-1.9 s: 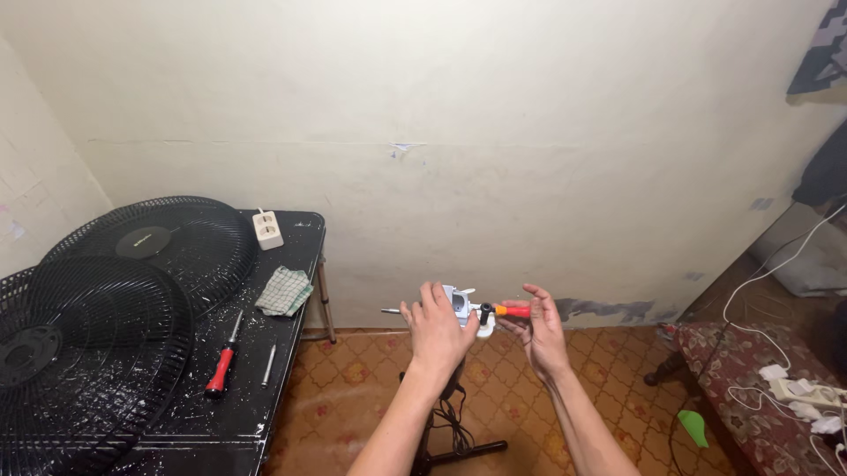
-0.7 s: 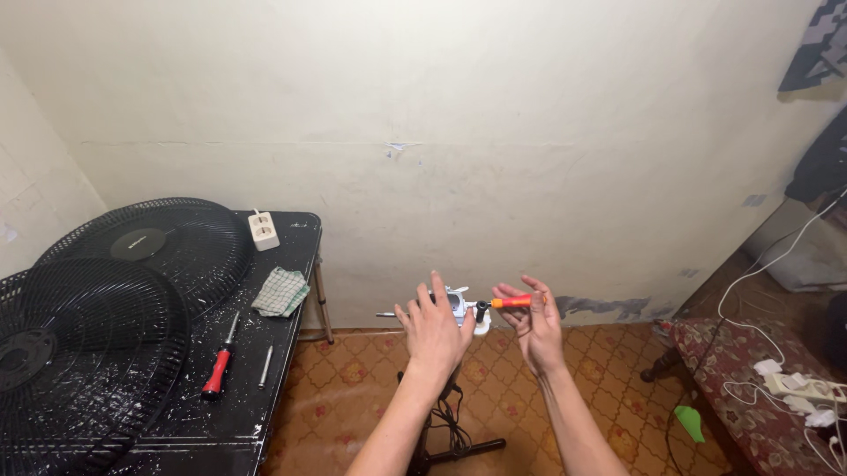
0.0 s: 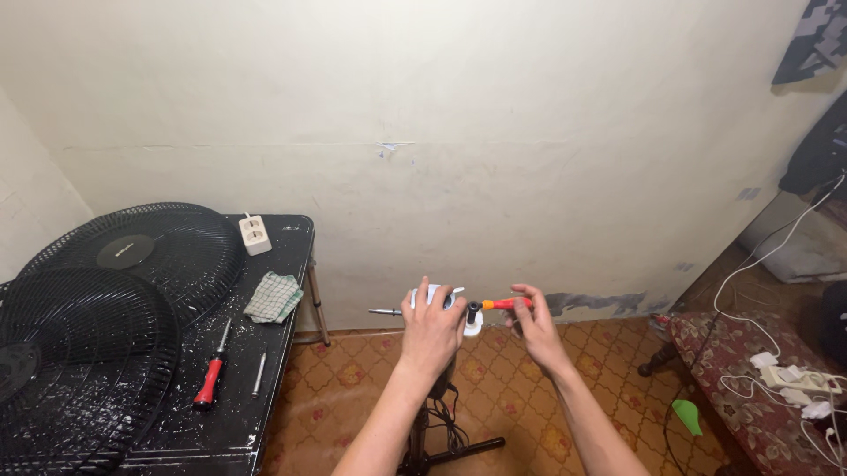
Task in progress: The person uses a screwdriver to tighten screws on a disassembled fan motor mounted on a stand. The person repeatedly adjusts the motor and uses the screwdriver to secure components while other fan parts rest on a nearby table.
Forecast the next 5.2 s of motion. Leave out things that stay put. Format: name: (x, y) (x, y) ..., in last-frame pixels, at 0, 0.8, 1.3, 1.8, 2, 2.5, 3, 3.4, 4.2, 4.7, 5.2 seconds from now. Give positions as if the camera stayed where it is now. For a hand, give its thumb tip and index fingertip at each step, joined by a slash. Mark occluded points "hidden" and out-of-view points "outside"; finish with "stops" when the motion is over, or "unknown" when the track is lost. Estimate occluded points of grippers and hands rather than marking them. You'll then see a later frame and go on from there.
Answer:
red and orange screwdriver: (502, 304) (507, 317) (502, 319) (497, 321) (497, 323) (510, 332) (495, 329) (508, 331) (515, 322) (506, 323) (508, 328)
left hand: (464, 315)/(463, 304) (467, 320)/(465, 279) (469, 320)/(472, 272) (465, 327)/(440, 283) (464, 325)/(438, 282) (464, 327)/(446, 286) (463, 325)/(445, 285) (465, 327)/(446, 286) (467, 323)/(448, 283) (463, 323)/(455, 290) (460, 327)/(449, 294)
right hand: (520, 301)/(512, 290) (515, 331)/(516, 307) (509, 321)/(505, 319) (504, 337)/(503, 314) (517, 335)/(504, 313) (503, 338)/(507, 331) (517, 343)/(500, 316) (502, 339)/(507, 328) (544, 317)/(538, 307) (526, 343)/(529, 339) (524, 339)/(524, 318)

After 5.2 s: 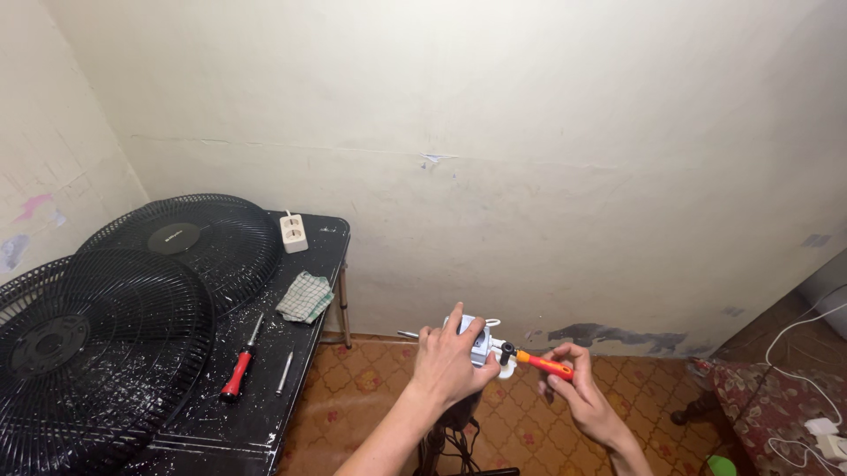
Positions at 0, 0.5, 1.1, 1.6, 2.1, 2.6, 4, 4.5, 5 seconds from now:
red and orange screwdriver: (539, 362) (528, 361) (532, 338) (535, 319) (493, 319) (501, 319) (497, 297) (518, 306) (542, 327)
fan motor on black stand: (475, 341) (477, 346) (479, 348) (478, 348) (469, 358) (477, 352) (457, 305) (467, 306) (467, 306)
left hand: (489, 358)/(480, 321) (493, 365)/(484, 329) (496, 366)/(487, 325) (495, 357)/(474, 298) (480, 418)/(425, 392) (494, 392)/(444, 356) (468, 360)/(424, 305) (462, 354)/(470, 354) (431, 373)/(436, 373)
right hand: (556, 377)/(557, 354) (539, 369)/(536, 347) (535, 382)/(516, 350) (515, 325)/(517, 317) (481, 329)/(468, 315) (489, 330)/(478, 323) (478, 300)/(482, 286) (502, 302)/(501, 286) (529, 319)/(526, 319)

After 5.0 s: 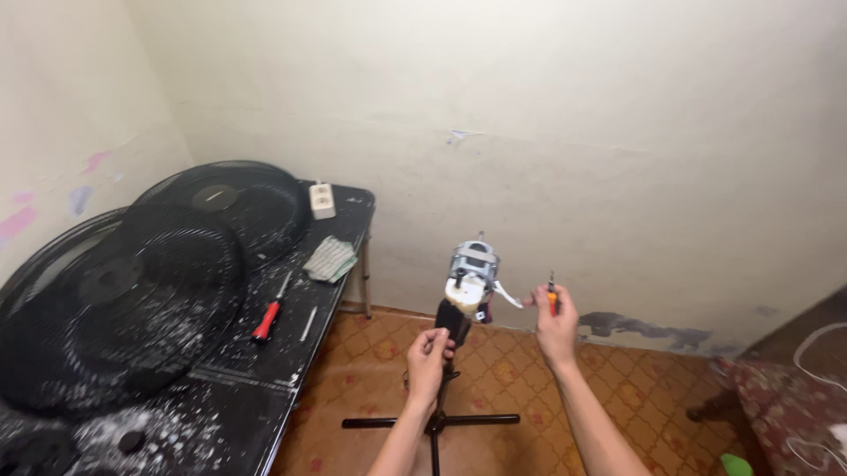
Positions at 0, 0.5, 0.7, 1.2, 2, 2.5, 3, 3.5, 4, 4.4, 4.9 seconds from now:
red and orange screwdriver: (552, 297) (434, 351) (352, 369) (262, 378) (261, 369) (273, 366) (245, 402) (259, 406) (359, 367) (437, 382) (573, 372)
small metal screw: hidden hidden hidden hidden hidden hidden hidden (210, 416) (308, 391) (387, 371) (486, 345)
left hand: (443, 333)/(448, 334) (299, 398)/(297, 389) (215, 455)/(210, 443) (197, 452)/(175, 439) (192, 428)/(188, 429) (179, 426)/(174, 428) (163, 432)/(164, 431) (207, 427)/(209, 421) (256, 376)/(311, 344) (374, 326)/(434, 308) (454, 298)/(514, 289)
right hand: (540, 289)/(537, 289) (417, 348)/(423, 363) (338, 371)/(344, 377) (241, 376)/(253, 384) (243, 367)/(251, 378) (254, 362)/(259, 375) (212, 413)/(206, 404) (225, 414)/(222, 410) (332, 379)/(330, 370) (420, 381)/(408, 366) (539, 357)/(523, 341)

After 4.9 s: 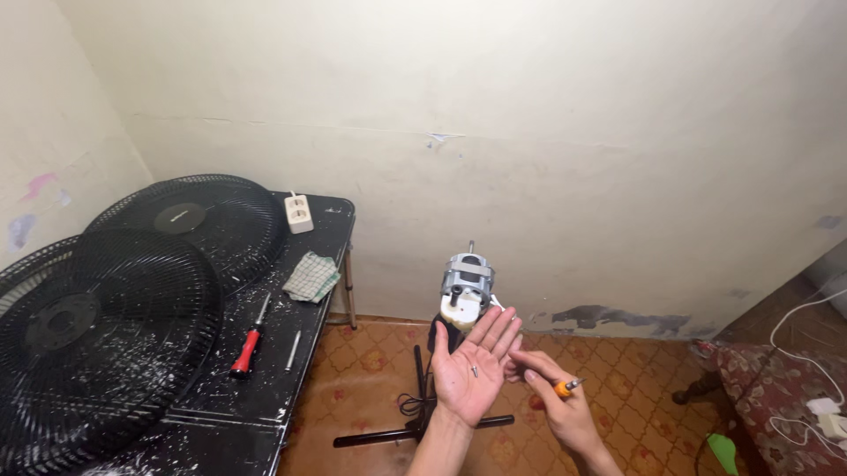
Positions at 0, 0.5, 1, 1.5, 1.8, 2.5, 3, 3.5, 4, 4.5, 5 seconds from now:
red and orange screwdriver: (564, 389) (573, 407) (552, 407) (553, 397) (544, 399) (550, 386) (506, 395) (507, 394) (506, 388) (493, 375) (493, 357)
small metal screw: (474, 370) (493, 357) (516, 384) hidden hidden hidden hidden (487, 362) (481, 354) (482, 343) (480, 327)
left hand: (435, 321)/(498, 307) (452, 310)/(519, 296) (491, 338)/(542, 329) (527, 370)/(534, 369) (524, 384)/(524, 381) (492, 368)/(499, 360) (492, 357)/(498, 353) (474, 350)/(481, 346) (472, 351)/(481, 346) (475, 340)/(484, 336) (475, 329)/(481, 322)
right hand: (529, 376)/(511, 359) (554, 390)/(531, 370) (522, 398)/(522, 386) (533, 399)/(539, 382) (539, 399)/(540, 389) (532, 385)/(542, 386) (510, 405)/(502, 386) (503, 399)/(505, 380) (501, 390)/(506, 379) (489, 377)/(492, 374) (489, 358)/(494, 359)

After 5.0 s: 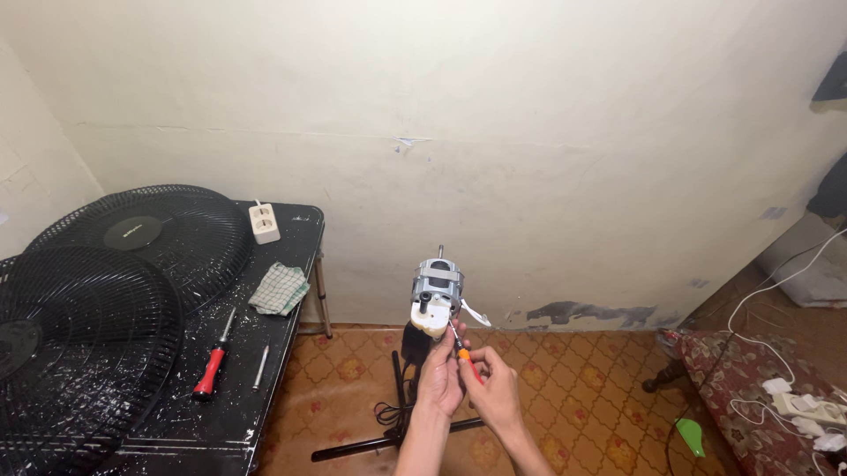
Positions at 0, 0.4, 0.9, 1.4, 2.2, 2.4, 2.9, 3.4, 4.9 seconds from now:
red and orange screwdriver: (466, 358) (464, 353) (461, 348) (459, 346) (447, 357) (446, 366) (446, 358) stops
left hand: (448, 331)/(454, 324) (445, 329)/(451, 321) (443, 329)/(450, 321) (444, 327)/(452, 319) (418, 330)/(387, 303) (438, 342)/(440, 271) (438, 330)/(450, 259) (414, 328)/(396, 328) (430, 358)/(448, 362)
right hand: (462, 360)/(467, 360) (461, 355)/(465, 356) (460, 352)/(464, 356) (457, 351)/(462, 357) (456, 342)/(441, 347) (451, 345)/(440, 349) (452, 350)/(440, 349) (451, 346)/(431, 342) (459, 307)/(473, 260)

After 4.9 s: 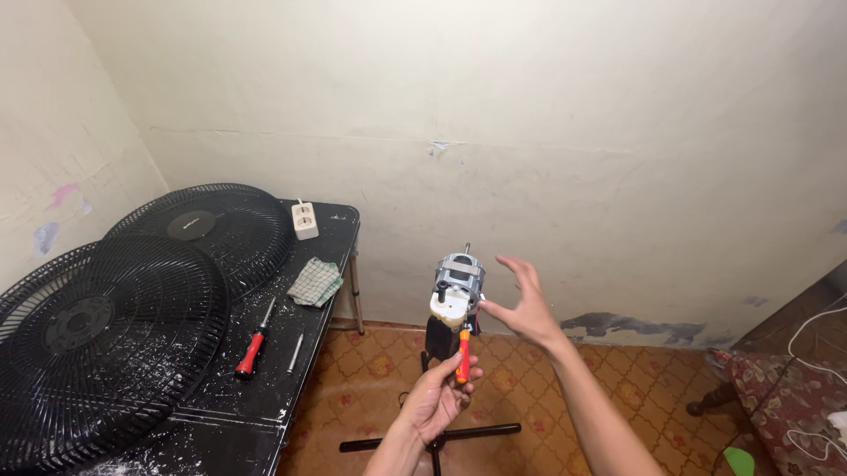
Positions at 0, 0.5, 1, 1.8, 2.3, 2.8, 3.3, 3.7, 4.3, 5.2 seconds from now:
red and orange screwdriver: (464, 353) (456, 352) (445, 352) (462, 347) (411, 335) (415, 325) (412, 326) (411, 328) (413, 328) (418, 327)
fan motor on black stand: (457, 283) (455, 280) (448, 286) (463, 287) (435, 278) stops
left hand: (455, 355)/(472, 361) (448, 353)/(463, 359) (446, 351)/(453, 360) (467, 350)/(462, 358) (413, 335)/(410, 344) (413, 339)/(409, 330) (414, 330)/(409, 332) (411, 326)/(407, 335) (417, 330)/(407, 333) (422, 331)/(414, 333)
right hand: (485, 307)/(501, 261) (453, 297)/(459, 251) (443, 301)/(454, 256) (460, 304)/(467, 259) (424, 292)/(447, 250) stops

